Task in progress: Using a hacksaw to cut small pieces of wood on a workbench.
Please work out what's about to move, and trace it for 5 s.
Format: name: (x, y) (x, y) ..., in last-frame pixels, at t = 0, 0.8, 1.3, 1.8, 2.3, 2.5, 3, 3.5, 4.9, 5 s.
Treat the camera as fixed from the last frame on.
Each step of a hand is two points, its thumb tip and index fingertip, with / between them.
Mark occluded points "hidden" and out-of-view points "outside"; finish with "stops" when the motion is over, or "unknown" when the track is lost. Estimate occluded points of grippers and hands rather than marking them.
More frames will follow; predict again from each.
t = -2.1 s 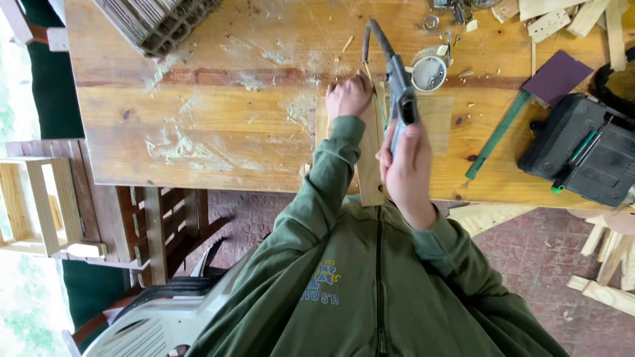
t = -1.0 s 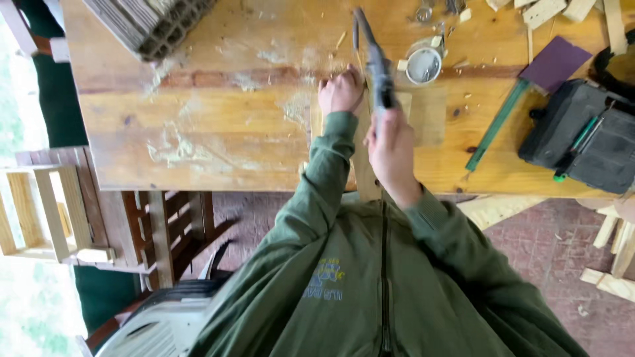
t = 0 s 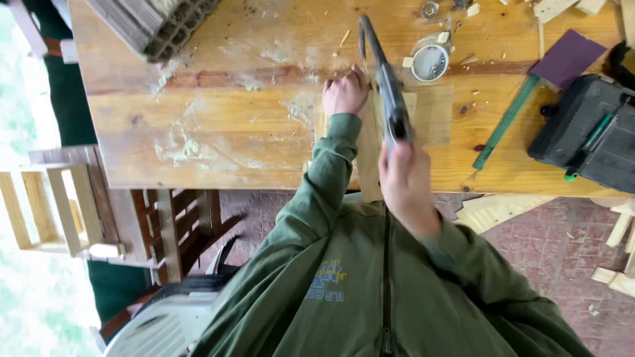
hacksaw with grey metal handle: (387, 84) (396, 98) (380, 76) (391, 69) (383, 57) (383, 56) (371, 43) (391, 31) (530, 133) (529, 131)
notched wooden plank with a dark knot: (370, 141) (372, 138) (366, 142) (371, 143) (369, 138) (368, 139) (367, 141) (369, 136) (357, 102) (350, 102)
left hand: (355, 68)/(357, 89) (356, 66)/(358, 90) (358, 66)/(358, 88) (357, 66)/(359, 90) (362, 67)/(365, 88) (359, 68)/(363, 90) (359, 76)/(363, 91) (362, 74)/(355, 66) (357, 144)/(337, 126) (341, 141)/(322, 125)
right hand: (397, 144)/(379, 141) (409, 164)/(391, 161) (386, 136)/(383, 132) (393, 112)/(399, 99) (403, 97)/(380, 113) (401, 98)/(379, 112) (381, 69)/(369, 91) (391, 53)/(401, 55) (523, 189)/(518, 207) (520, 191)/(516, 208)

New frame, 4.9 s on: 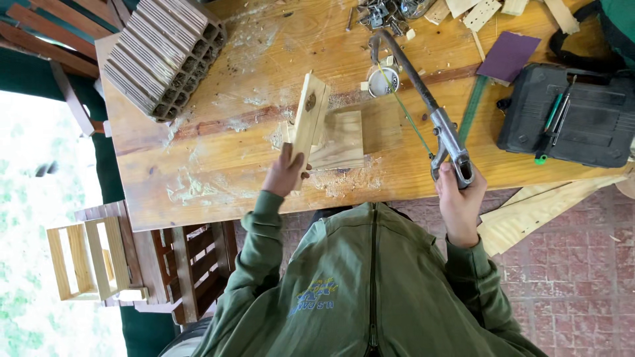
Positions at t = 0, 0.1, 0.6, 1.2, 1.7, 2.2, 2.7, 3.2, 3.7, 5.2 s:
hacksaw with grey metal handle: (433, 111) (432, 110) (419, 106) (412, 106) (382, 110) (384, 107) (365, 92) (337, 81) (324, 83) (269, 53)
notched wooden plank with a dark knot: (309, 121) (306, 123) (308, 138) (298, 146) (303, 136) (306, 123) (318, 132) (320, 141) stops
left hand: (312, 156)/(298, 145) (300, 156)/(288, 148) (294, 183)/(274, 154) (277, 166)/(284, 165) (278, 153)/(270, 149) (283, 161)/(283, 153) (321, 176)/(314, 167) (308, 90)/(301, 89) (309, 92)/(306, 102) (305, 89)/(306, 102)
right hand: (444, 162)/(445, 179) (444, 164)/(444, 181) (436, 162)/(439, 179) (428, 168)/(428, 179) (395, 170)/(394, 180) (391, 167)/(391, 179) (390, 143)/(395, 157) (357, 128)/(357, 141) (335, 134)/(334, 144) (273, 74)/(276, 83)

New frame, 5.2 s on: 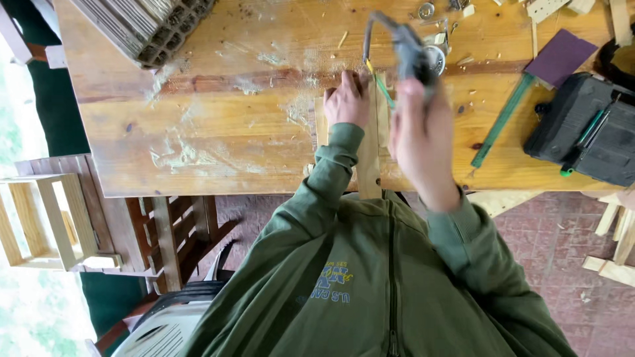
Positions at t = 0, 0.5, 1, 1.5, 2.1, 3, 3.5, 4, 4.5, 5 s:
hacksaw with grey metal handle: (405, 52) (431, 47) (407, 61) (394, 50) (400, 59) (403, 65) (407, 67) (407, 72) (408, 70) (404, 73)
right hand: (414, 85)/(394, 89) (470, 65)/(430, 76) (415, 91)/(396, 101) (398, 91)/(389, 90) (411, 97)/(394, 104) (399, 95)/(390, 106) (399, 109)/(398, 107) (397, 113)/(396, 115) (403, 102)/(398, 109) (401, 106)/(401, 112)

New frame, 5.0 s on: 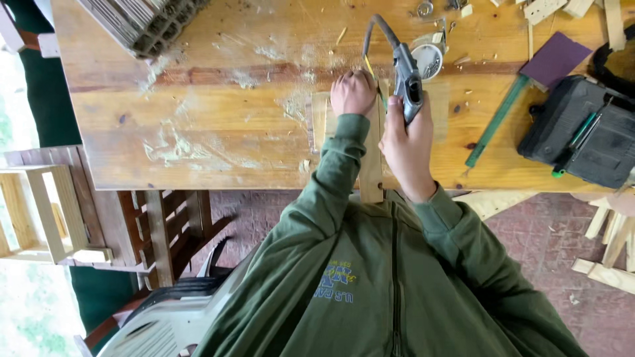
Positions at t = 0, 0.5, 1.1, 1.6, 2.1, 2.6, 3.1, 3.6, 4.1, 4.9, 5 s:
hacksaw with grey metal handle: (401, 65) (397, 88) (405, 70) (399, 77) (412, 73) (387, 66) (440, 6) (485, 70) (491, 135) (438, 116) (437, 111)
notched wooden plank with a dark knot: (373, 143) (372, 140) (372, 143) (371, 147) (372, 149) (367, 151) (370, 139) (350, 137) (350, 129) (336, 122) (335, 122)
left hand: (365, 72)/(363, 83) (366, 71)/(364, 83) (368, 74)/(367, 85) (367, 75)/(363, 83) (361, 72)/(362, 90) (364, 82)/(363, 97) (401, 123)/(356, 97) (348, 144)/(345, 111) (363, 107)/(358, 102) (398, 124)/(380, 92) (397, 125)/(380, 90)
right hand: (397, 99)/(397, 106) (388, 145)/(394, 151) (397, 107)/(402, 111) (390, 116)/(399, 116) (400, 104)/(403, 108) (382, 93)/(388, 83) outside/(448, 41) (491, 105)/(495, 125) (497, 181)/(493, 203) (438, 173)/(437, 192) (432, 169)/(432, 189)

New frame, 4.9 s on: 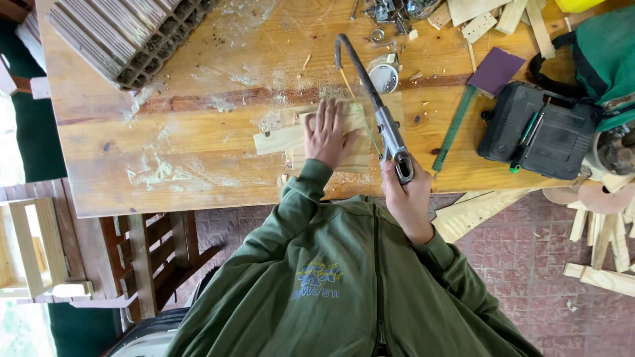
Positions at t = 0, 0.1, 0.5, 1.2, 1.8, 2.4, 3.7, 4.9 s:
hacksaw with grey metal handle: (379, 111) (378, 107) (366, 109) (408, 109) (405, 108) (385, 102) (340, 105) (453, 103)
notched wooden plank with a dark knot: (304, 132) (302, 132) (294, 133) (303, 134) (329, 134) (348, 140) (339, 136) (336, 106)
left hand: (359, 130)/(341, 103) (358, 131)/(340, 102) (337, 116)/(332, 108) (344, 142)/(328, 104) (349, 140)/(313, 111) (320, 123)/(309, 111) (318, 99)/(315, 103) (338, 116)/(329, 107)
right hand: (386, 161)/(388, 179) (381, 158)/(383, 176) (376, 158)/(377, 178) (410, 162)/(407, 178) (408, 159)/(408, 176) (393, 155)/(397, 172) (354, 151)/(360, 171) (507, 198)/(465, 215)

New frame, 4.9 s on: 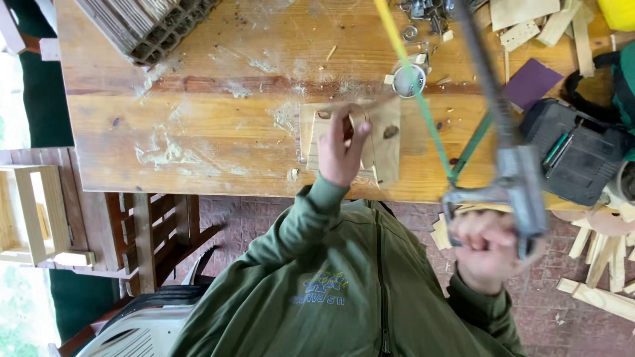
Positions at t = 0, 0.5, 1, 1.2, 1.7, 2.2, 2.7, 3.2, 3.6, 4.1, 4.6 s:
hacksaw with grey metal handle: (496, 129) (560, 145) (538, 149) (525, 147) (513, 138) (519, 136) (509, 135) (520, 138) (516, 135) (424, 106) (380, 102)
notched wooden plank with a dark knot: (365, 114) (374, 160) (382, 185) (379, 186) (381, 175) (381, 173) (383, 161) (364, 132) (352, 109) (364, 133) (363, 135)
left hand: (367, 126)/(357, 113) (377, 184)/(369, 161) (365, 212)/(366, 208) (363, 216)/(359, 213) (368, 196)/(359, 187) (369, 202)/(361, 186) (375, 186)/(361, 163) (363, 138)/(356, 115) (335, 67)/(322, 88) (352, 96)/(333, 92) (341, 87)/(339, 95)
right hand: (543, 241)/(492, 250) (550, 249)/(531, 252) (534, 242)/(517, 243) (522, 230)/(507, 237) (507, 227)/(497, 237) (513, 222)/(501, 231) (510, 224)/(494, 228) (516, 226)/(500, 232) (503, 223)/(498, 230) (425, 171)/(429, 193) (386, 156)/(389, 180)

